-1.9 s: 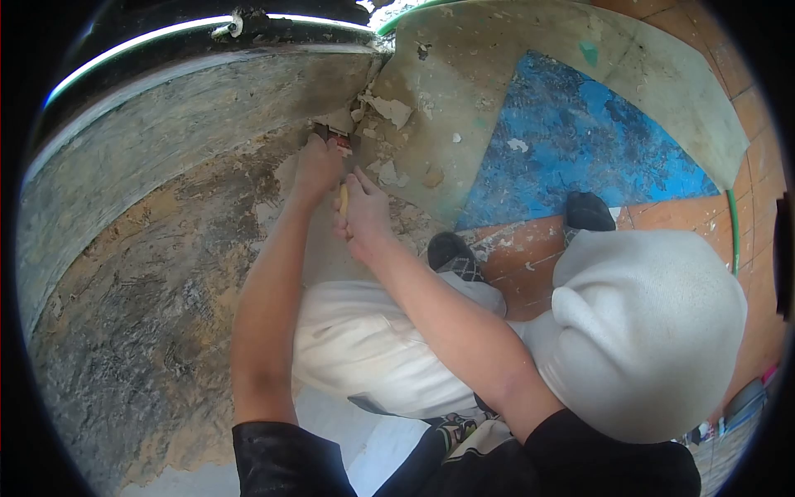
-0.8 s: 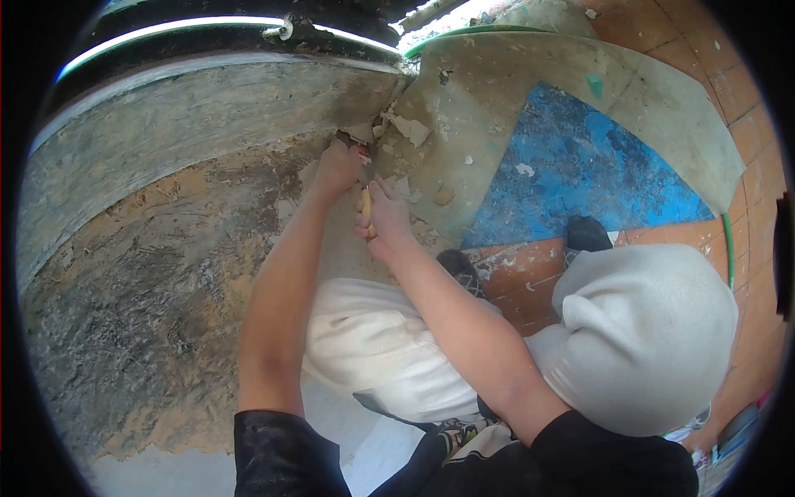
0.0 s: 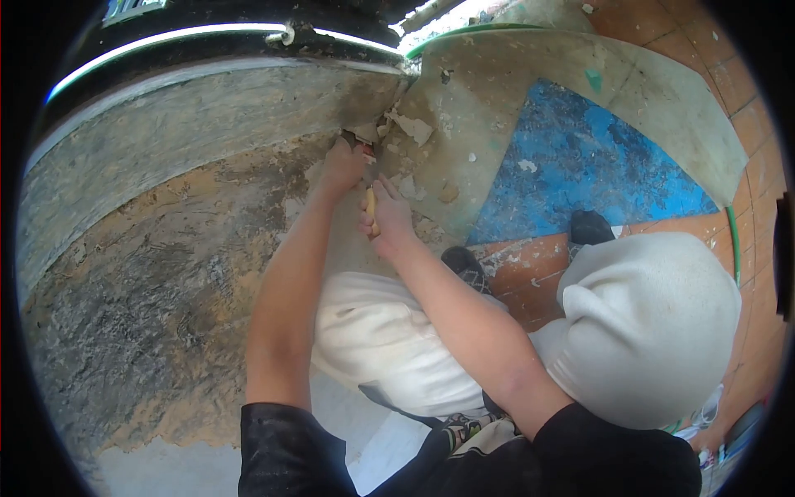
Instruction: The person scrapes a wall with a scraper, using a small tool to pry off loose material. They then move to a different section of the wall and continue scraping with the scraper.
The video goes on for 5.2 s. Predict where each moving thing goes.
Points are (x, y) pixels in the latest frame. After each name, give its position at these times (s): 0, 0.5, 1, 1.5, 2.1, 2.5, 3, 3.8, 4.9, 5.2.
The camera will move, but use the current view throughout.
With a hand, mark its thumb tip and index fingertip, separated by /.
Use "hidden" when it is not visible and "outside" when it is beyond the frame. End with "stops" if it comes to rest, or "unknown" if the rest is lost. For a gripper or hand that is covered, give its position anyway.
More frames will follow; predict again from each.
metal scraper with wooden handle: (369, 174) (372, 180) (364, 224) (353, 236) (347, 222) (349, 219) (347, 220) (342, 177) (343, 206) (342, 207)
left hand: (360, 142)/(350, 153) (366, 157)/(353, 156) (364, 203)/(354, 204) (340, 212)/(335, 217) (333, 203)/(331, 213) (337, 204)/(334, 208) (334, 208)/(330, 210) (332, 170)/(327, 173) (325, 191)/(330, 205) (329, 191)/(326, 202)
right hand: (376, 182)/(380, 173) (381, 195)/(382, 188) (367, 242)/(368, 237) (353, 250)/(350, 236) (349, 244)/(352, 232) (354, 242)/(357, 230) (346, 245)/(346, 232) (339, 208)/(336, 191) (347, 229)/(357, 213) (346, 226)/(353, 216)

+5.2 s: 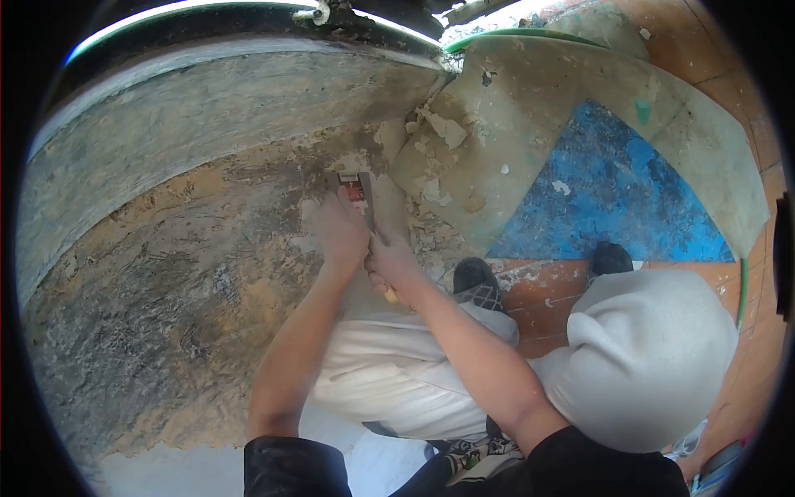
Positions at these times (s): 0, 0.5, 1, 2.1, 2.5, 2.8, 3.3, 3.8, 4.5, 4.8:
metal scraper with wooden handle: (364, 211) (374, 210) (371, 220) (372, 212) (372, 207) (371, 195) (378, 210) (376, 208) (374, 204) (370, 203)
left hand: (352, 194)/(346, 204) (362, 197)/(358, 200) (354, 194)/(352, 208) (355, 193)/(352, 190) (359, 195)/(356, 191) (360, 176)/(358, 177) (367, 178)/(362, 194) (362, 201)/(357, 201) (358, 195)/(357, 197) (356, 186)/(353, 190)
right hand: (367, 234)/(373, 219) (376, 234)/(383, 221) (371, 239)/(378, 224) (368, 232)/(374, 219) (369, 237)/(372, 219) (364, 215)/(357, 211) (376, 231)/(368, 226) (374, 231)/(374, 224) (366, 230)/(361, 227) (364, 225)/(362, 215)

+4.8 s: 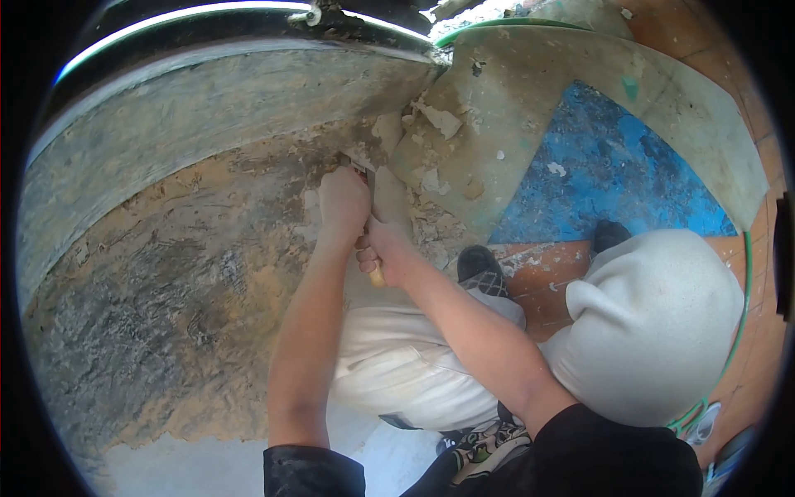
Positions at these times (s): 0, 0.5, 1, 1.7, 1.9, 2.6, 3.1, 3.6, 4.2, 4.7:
metal scraper with wooden handle: (370, 193) (371, 205) (375, 205) (374, 212) (374, 216) (377, 208) (379, 207) (381, 207) (379, 200) (381, 191)
left hand: (356, 177)/(354, 181) (359, 189)/(354, 192) (360, 178)/(358, 183) (364, 171)/(360, 174) (364, 174)/(360, 177) (362, 183)/(358, 186) (367, 177)/(363, 181) (367, 181)/(361, 183) (366, 176)/(364, 175) (372, 161)/(368, 166)
right hand: (365, 213)/(363, 205) (365, 217)/(359, 221) (368, 215)/(363, 220) (369, 214)/(363, 214) (369, 213)/(362, 205) (376, 219)/(364, 215) (379, 213)/(368, 215) (379, 216)/(375, 225) (371, 217)/(363, 218) (378, 196)/(373, 207)

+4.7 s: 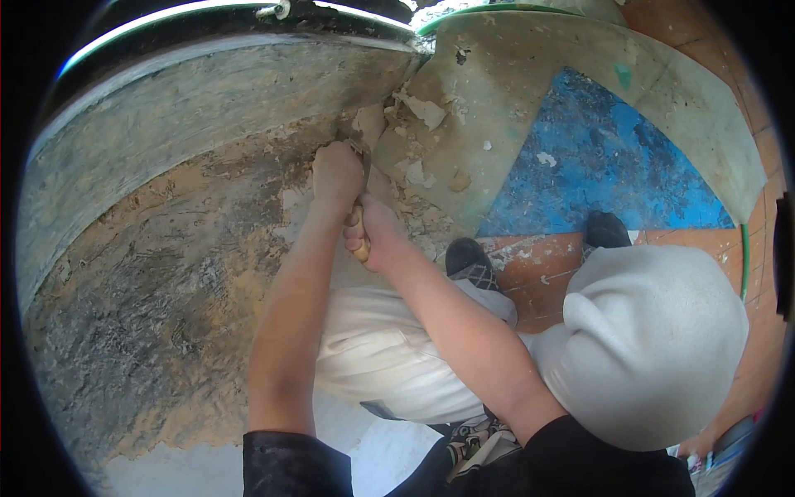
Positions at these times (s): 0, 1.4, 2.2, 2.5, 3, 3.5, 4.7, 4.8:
metal scraper with wooden handle: (363, 186) (345, 222) (316, 238) (320, 256) (321, 246) stops
left hand: (352, 156)/(348, 161) (331, 211)/(330, 217) (297, 227)/(296, 236) (293, 227)/(291, 240) (298, 223)/(300, 241) (300, 237)/(300, 243) stops
right hand: (358, 193)/(354, 204) (336, 266)/(334, 277) (313, 279)/(316, 254) (318, 269)/(315, 263) (315, 268)/(312, 278) (313, 270)/(302, 282) (314, 276)/(312, 285) (314, 275)/(311, 281)

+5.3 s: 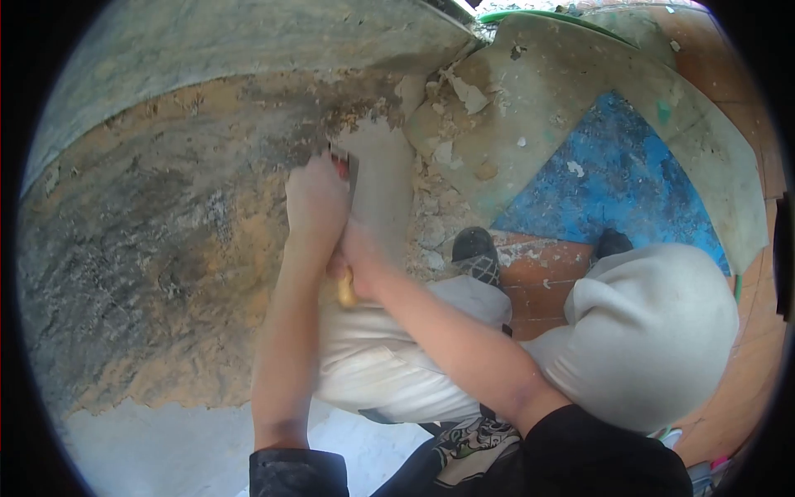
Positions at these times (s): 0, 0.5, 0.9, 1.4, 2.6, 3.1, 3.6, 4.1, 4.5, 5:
metal scraper with wooden handle: (349, 184) (342, 200) (343, 197) (348, 201) (353, 202) (349, 195) (349, 189) (363, 188) (354, 193) (347, 176)
left hand: (330, 165)/(325, 169) (323, 176)/(319, 193) (324, 183)/(320, 189) (330, 173)/(326, 182) (335, 193)/(331, 191) (331, 174)/(328, 175) (334, 172)/(330, 181) (348, 176)/(341, 181) (339, 193)/(328, 176) (337, 173)/(324, 163)
right hand: (336, 206)/(324, 224) (328, 223)/(321, 237) (329, 224)/(324, 242) (334, 222)/(329, 240) (349, 212)/(343, 232) (338, 210)/(333, 231) (337, 213)/(331, 232) (366, 191)/(368, 212) (348, 203)/(339, 230) (334, 199)/(324, 223)

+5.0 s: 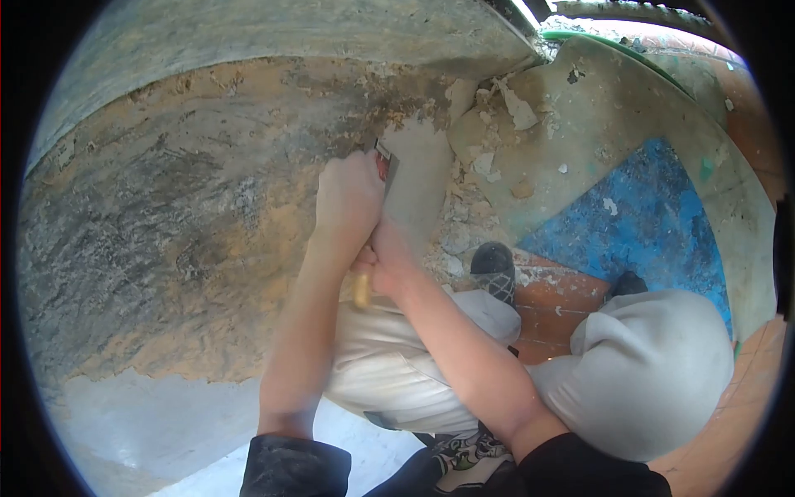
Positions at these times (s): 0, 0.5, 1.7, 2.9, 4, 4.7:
metal scraper with wooden handle: (386, 176) (400, 195) (410, 183) (392, 176) (400, 205) (403, 178)
left hand: (376, 172)/(363, 159) (383, 191)/(374, 175) (390, 175)/(387, 187) (383, 162)/(374, 168) (376, 212)/(365, 224) (382, 274)/(372, 274)
right hand: (369, 197)/(356, 221) (403, 191)/(398, 216) (406, 184)/(417, 197) (384, 187)/(372, 212) (395, 208)/(398, 218) (392, 188)/(414, 195)

